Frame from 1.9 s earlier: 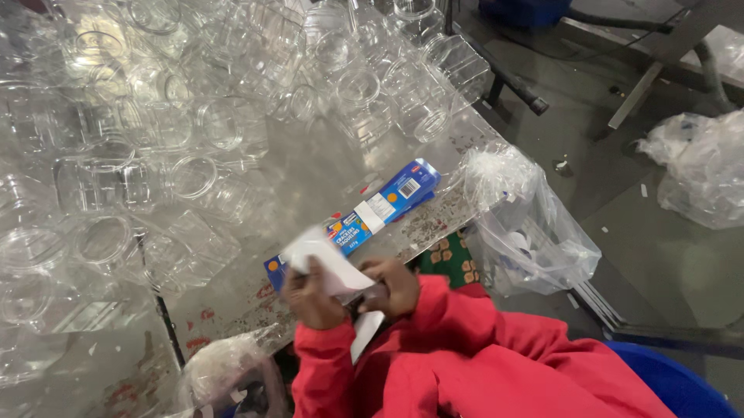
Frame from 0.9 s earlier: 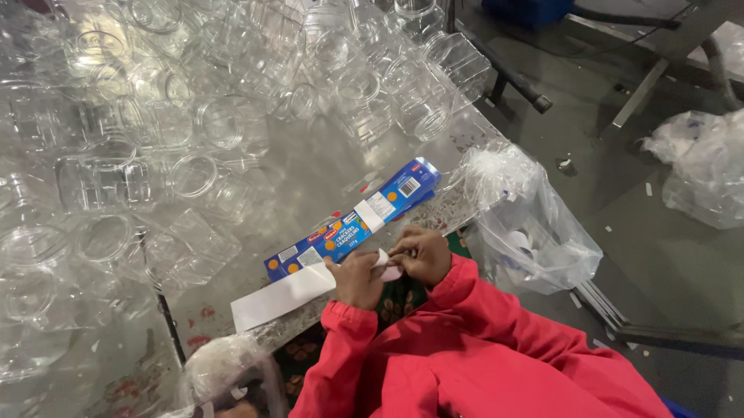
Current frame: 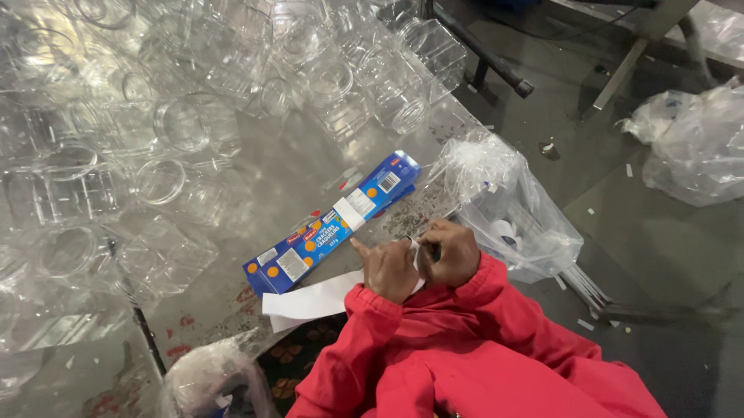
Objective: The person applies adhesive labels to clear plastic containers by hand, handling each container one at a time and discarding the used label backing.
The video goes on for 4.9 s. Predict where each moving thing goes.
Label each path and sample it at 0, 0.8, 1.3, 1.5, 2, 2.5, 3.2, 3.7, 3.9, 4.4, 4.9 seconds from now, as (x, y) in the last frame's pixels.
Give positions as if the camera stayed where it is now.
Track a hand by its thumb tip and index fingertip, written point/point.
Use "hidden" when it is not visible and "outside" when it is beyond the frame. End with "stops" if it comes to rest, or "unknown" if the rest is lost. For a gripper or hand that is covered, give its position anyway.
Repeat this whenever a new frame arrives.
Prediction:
blue cracker label: (331, 296) (390, 261) (402, 263) (407, 285) (407, 288) (398, 247) (327, 247) (327, 233) stops
clear plastic jar: (158, 253) (158, 253) (158, 253) (158, 253) (158, 253) (151, 248) (297, 238) (310, 238) (310, 238) (317, 240) (304, 219)
left hand: (412, 249)/(413, 253) (390, 244)/(389, 241) (403, 244)/(402, 237) (414, 261)/(415, 256) (386, 281)/(392, 273) (210, 241)/(148, 214) (279, 256)/(284, 244) (280, 239)/(283, 241) (278, 239)/(282, 243) (285, 236)/(273, 225) (289, 250)/(276, 244)
right hand: (422, 247)/(420, 245) (442, 211)/(445, 213) (431, 237)/(426, 224) (434, 246)/(433, 244) (399, 268)/(383, 249) (396, 252)/(391, 239) (335, 238)/(334, 224) (348, 224)/(326, 199) (350, 225)/(326, 201) (348, 223)/(332, 202) (324, 213)/(306, 200)

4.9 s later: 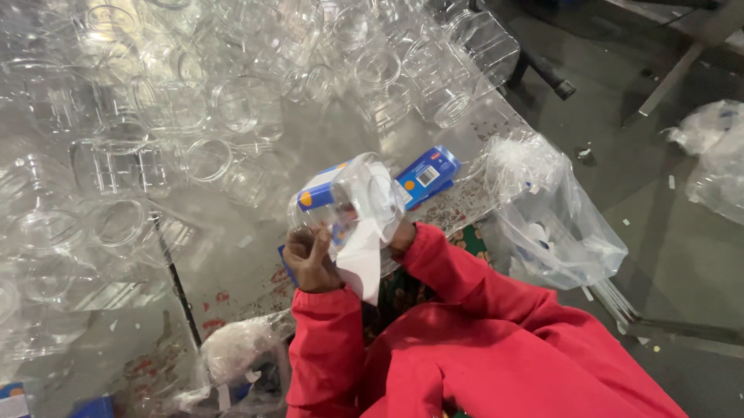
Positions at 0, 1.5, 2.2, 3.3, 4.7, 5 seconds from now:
blue cracker label: (360, 221) (334, 206) (314, 208) (316, 211) (284, 221) (284, 221)
clear plastic jar: (345, 203) (298, 197) (298, 214) (307, 213) (261, 214) (261, 214)
left hand: (325, 233)/(312, 227) (311, 219)/(300, 223) (317, 223)/(297, 242) (316, 230)/(311, 244) (366, 257)/(337, 218) (401, 274)/(398, 253)
right hand: (361, 199)/(343, 186) (383, 196)/(374, 189) (344, 213)/(331, 194) (328, 188)/(319, 178) (418, 264)/(402, 246) (428, 260)/(416, 254)

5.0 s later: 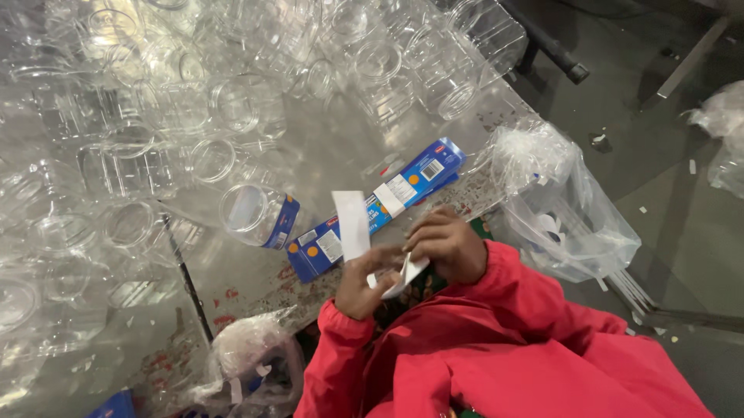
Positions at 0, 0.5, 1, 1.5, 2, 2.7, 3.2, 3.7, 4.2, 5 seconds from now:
blue cracker label: (363, 244) (408, 246) (399, 232) (416, 294) (350, 277) (377, 297) (421, 273) (424, 285) (386, 266) (453, 230)
left hand: (401, 272)/(397, 251) (390, 249)/(382, 241) (395, 258)/(393, 258) (400, 270)/(401, 261) (296, 270)/(287, 255) (420, 292)/(414, 276) (421, 268)/(422, 261) (419, 266)/(419, 268) (381, 259)/(390, 241) (371, 95)/(369, 64)
right hand: (428, 258)/(415, 253) (403, 227)/(394, 209) (403, 266)/(392, 243) (422, 255)/(407, 244) (412, 289)/(413, 275) (446, 270)/(446, 260) (427, 257)/(430, 248) (437, 261)/(437, 258) (541, 223)/(533, 207) (446, 198)/(443, 203)

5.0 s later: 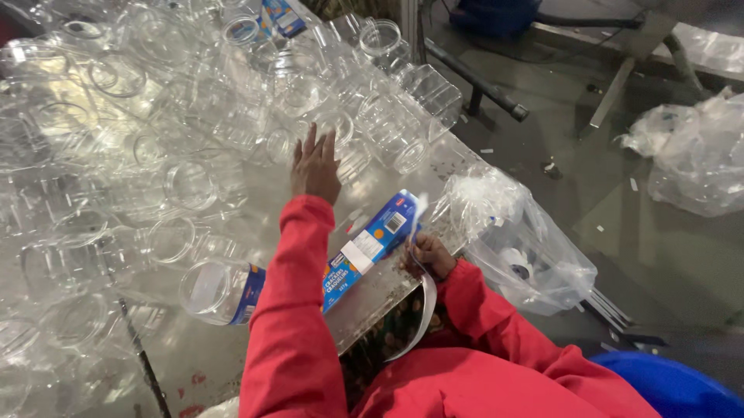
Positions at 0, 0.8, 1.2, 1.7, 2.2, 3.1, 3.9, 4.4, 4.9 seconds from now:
blue cracker label: (425, 279) (392, 277) (332, 285) (323, 271) (321, 272) (295, 300) (279, 295) (293, 299) (286, 301)
clear plastic jar: (345, 160) (307, 274) (315, 279) (318, 277) (321, 278) (285, 290) (267, 303) (282, 305) (283, 304)
left hand: (334, 159)/(330, 132) (343, 287)/(316, 261) (293, 284)/(296, 289) (288, 278)/(296, 287) (288, 278)/(293, 279) (289, 316)/(272, 321) (298, 308)/(286, 321) (308, 310)/(302, 317) (299, 315)/(294, 326)
right hand: (416, 248)/(413, 253) (392, 249)/(387, 251) (361, 274)/(342, 248) (355, 256)/(336, 236) (356, 251)/(336, 234) (314, 297)/(304, 267) (321, 296)/(320, 291) (325, 279)/(325, 275) (327, 278)/(335, 239)

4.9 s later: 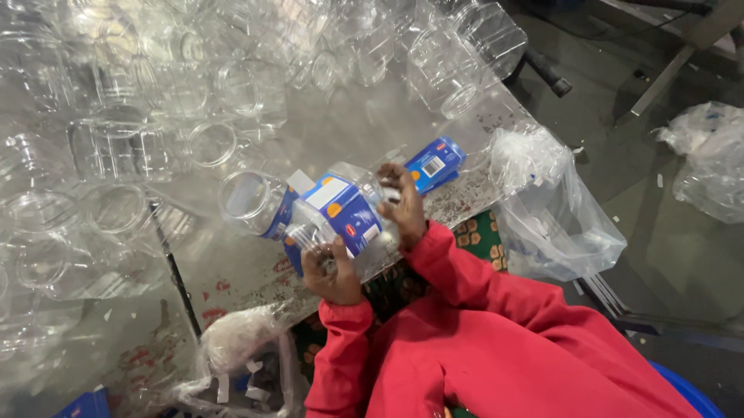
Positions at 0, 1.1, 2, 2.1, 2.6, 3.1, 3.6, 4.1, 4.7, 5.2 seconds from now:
blue cracker label: (280, 214) (280, 214) outside outside hidden hidden hidden hidden hidden hidden
clear plastic jar: (257, 203) (257, 203) outside outside hidden hidden hidden hidden hidden hidden
blue cracker label: (345, 211) (266, 259) outside outside hidden hidden hidden hidden hidden hidden
clear plastic jar: (342, 214) (229, 249) outside outside hidden hidden hidden hidden hidden hidden
blue cracker label: hidden (369, 295) (372, 300) (366, 298) (412, 265) (407, 269) (404, 291) (411, 285) (371, 288) (449, 287)
left hand: (341, 235)/(334, 245) (250, 224)/(250, 205) (716, 405)/outside (678, 362)/outside (407, 244)/(410, 214) (407, 265)/(396, 250) (412, 276)/(412, 270) (403, 269)/(397, 248) (255, 291)/(225, 283) (450, 287)/(444, 272)
right hand: (371, 205)/(384, 167) (374, 302)/(366, 307) (417, 286)/(405, 279) (421, 277)/(408, 271) (405, 258)/(398, 260) (424, 235)/(411, 226) (412, 273)/(407, 258) (449, 236)/(439, 231) (416, 290)/(413, 278) (476, 270)/(477, 258)

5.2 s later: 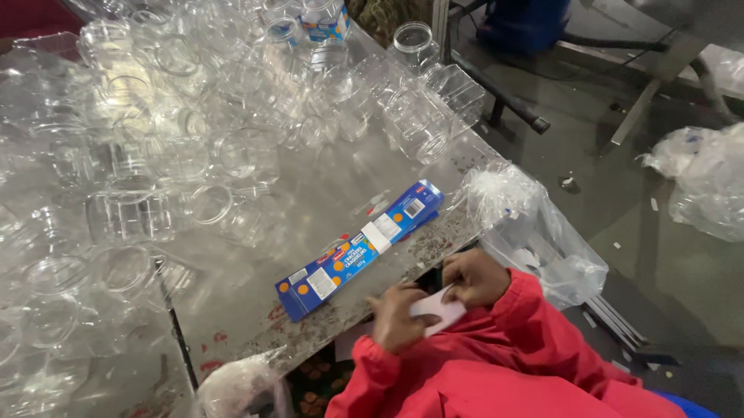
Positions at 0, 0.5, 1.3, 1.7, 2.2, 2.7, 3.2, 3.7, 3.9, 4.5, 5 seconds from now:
blue cracker label: (428, 313) (435, 302) (399, 293) (402, 267) (408, 264) (383, 243) (353, 241) (342, 241) (341, 243) (349, 250) (331, 243)
clear plastic jar: (235, 212) (235, 212) (235, 212) (235, 212) (246, 213) (338, 237) (341, 243) (336, 242) (335, 243) (330, 236) (319, 237)
left hand: (430, 314)/(423, 300) (436, 285)/(436, 285) (398, 278)/(407, 268) (285, 240)/(256, 232) (269, 219)/(209, 214) (325, 247)/(306, 233) (303, 244)/(308, 250) (303, 246)/(307, 253) (305, 245)/(310, 249) (313, 269)/(305, 254) (328, 265)/(307, 269)
right hand: (450, 294)/(450, 283) (446, 284)/(443, 278) (520, 250)/(514, 235) (402, 250)/(395, 251) (410, 242)/(405, 247) (386, 237)/(381, 231) (367, 235)/(348, 208) (371, 230)/(348, 208) (366, 232)/(349, 210) (344, 248)/(346, 212) (361, 282)/(357, 269)

